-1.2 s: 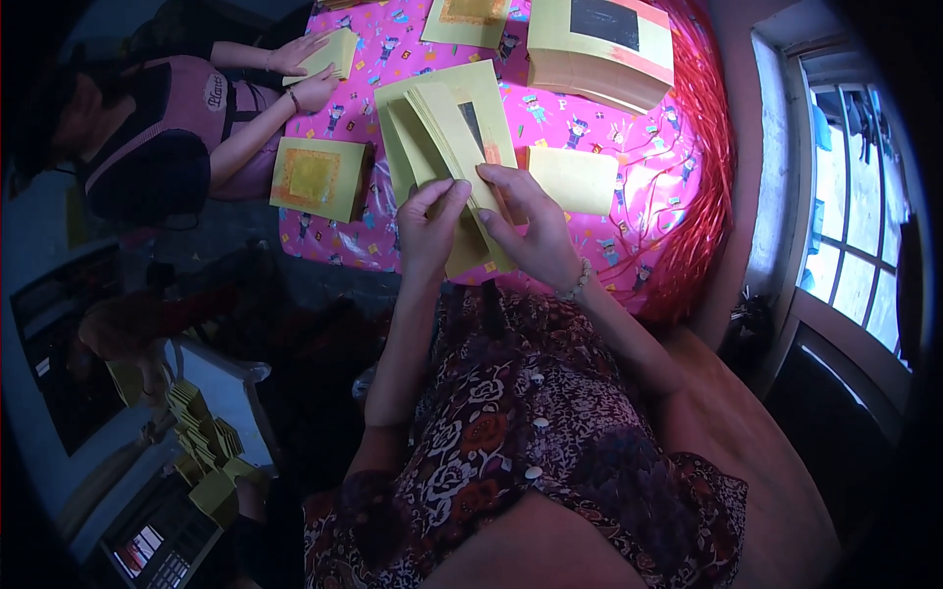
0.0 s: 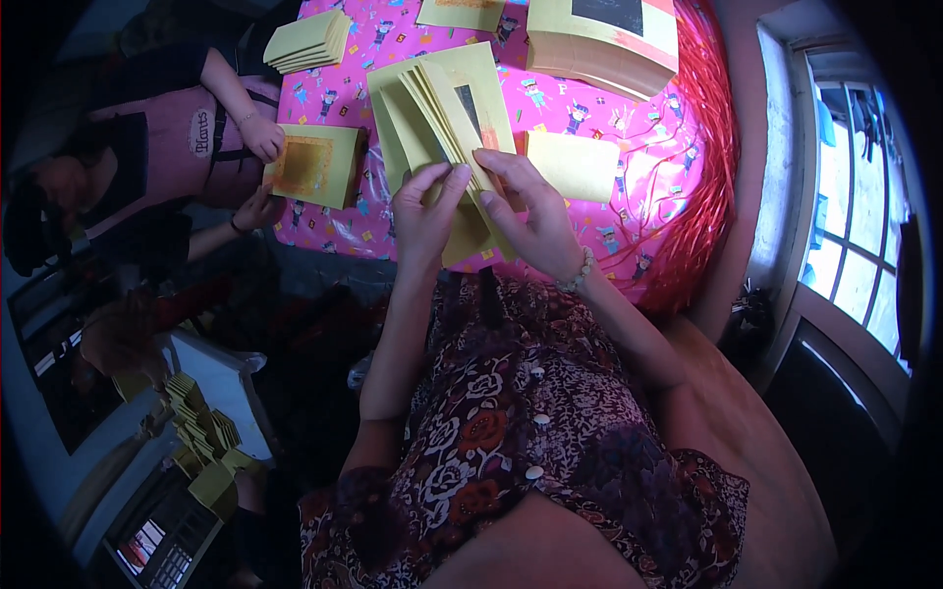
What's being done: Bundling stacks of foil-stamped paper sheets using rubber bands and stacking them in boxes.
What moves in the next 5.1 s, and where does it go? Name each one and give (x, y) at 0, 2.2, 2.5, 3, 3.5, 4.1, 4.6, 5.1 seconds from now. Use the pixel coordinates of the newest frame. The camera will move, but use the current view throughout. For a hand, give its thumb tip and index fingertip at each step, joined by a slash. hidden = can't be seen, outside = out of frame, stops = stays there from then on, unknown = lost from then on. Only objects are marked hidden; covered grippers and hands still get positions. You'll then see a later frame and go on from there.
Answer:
bunch of yellow silver-foil paper sheets: (451, 130) (451, 124) (449, 131) (417, 143) (414, 143) (416, 109) (432, 160) (429, 149)
left hand: (461, 171)/(459, 169) (457, 164)/(459, 167) (435, 182)/(381, 132) (386, 188)/(375, 160) (373, 179)/(349, 150) (369, 146)/(358, 125) (392, 182)/(399, 163) (355, 204)/(360, 158)
right hand: (487, 197)/(485, 159) (476, 200)/(483, 152) (493, 181)/(508, 136) (504, 164)/(499, 112) (481, 165)/(489, 114) (489, 131)/(485, 91) (537, 174)/(513, 133) (500, 150)/(500, 135)

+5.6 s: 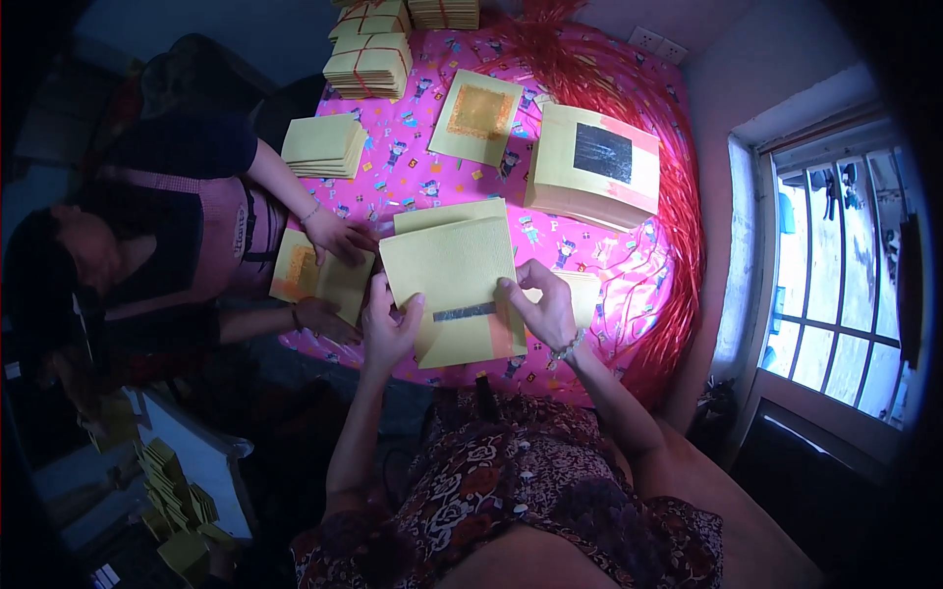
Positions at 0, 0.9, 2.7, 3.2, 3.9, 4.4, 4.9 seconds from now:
bunch of yellow silver-foil paper sheets: (449, 267) (453, 252) (463, 272) (472, 289) (463, 286) (464, 288) (472, 299)
left hand: (418, 296)/(406, 277) (422, 278)/(405, 257) (468, 302)/(446, 291) (471, 323)/(447, 310) (461, 311)/(441, 298) (438, 318)/(436, 303) (457, 333)/(452, 328)
right hand: (507, 284)/(517, 284) (504, 265)/(519, 272) (493, 305)/(510, 287) (510, 325)/(528, 316) (477, 314)/(491, 303) (478, 324)/(486, 303) (485, 338)/(488, 313)

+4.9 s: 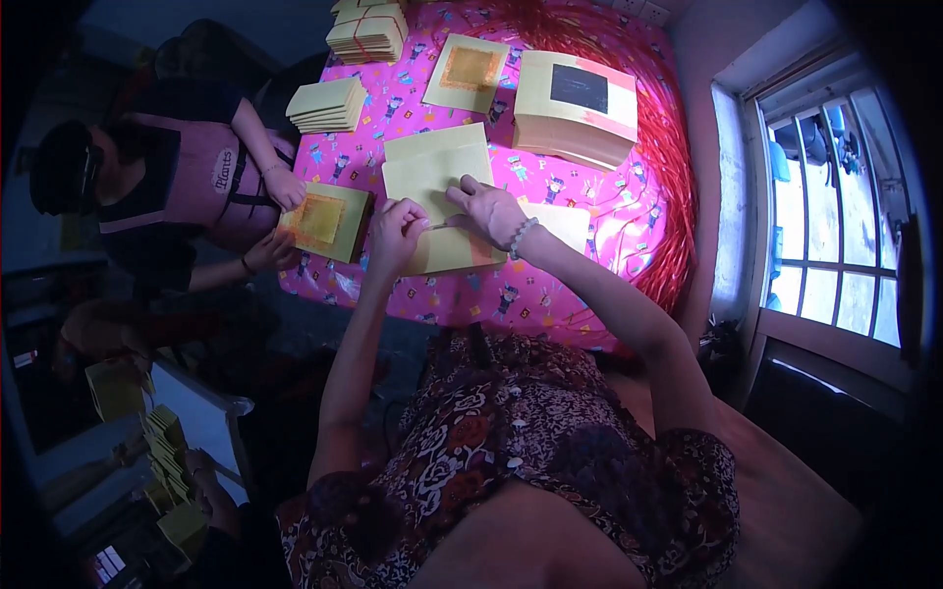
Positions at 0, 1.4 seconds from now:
bunch of yellow silver-foil paper sheets: (438, 186) (573, 204)
left hand: (425, 220)/(420, 215) (554, 249)/(567, 230)
right hand: (451, 222)/(454, 200) (602, 221)/(594, 216)

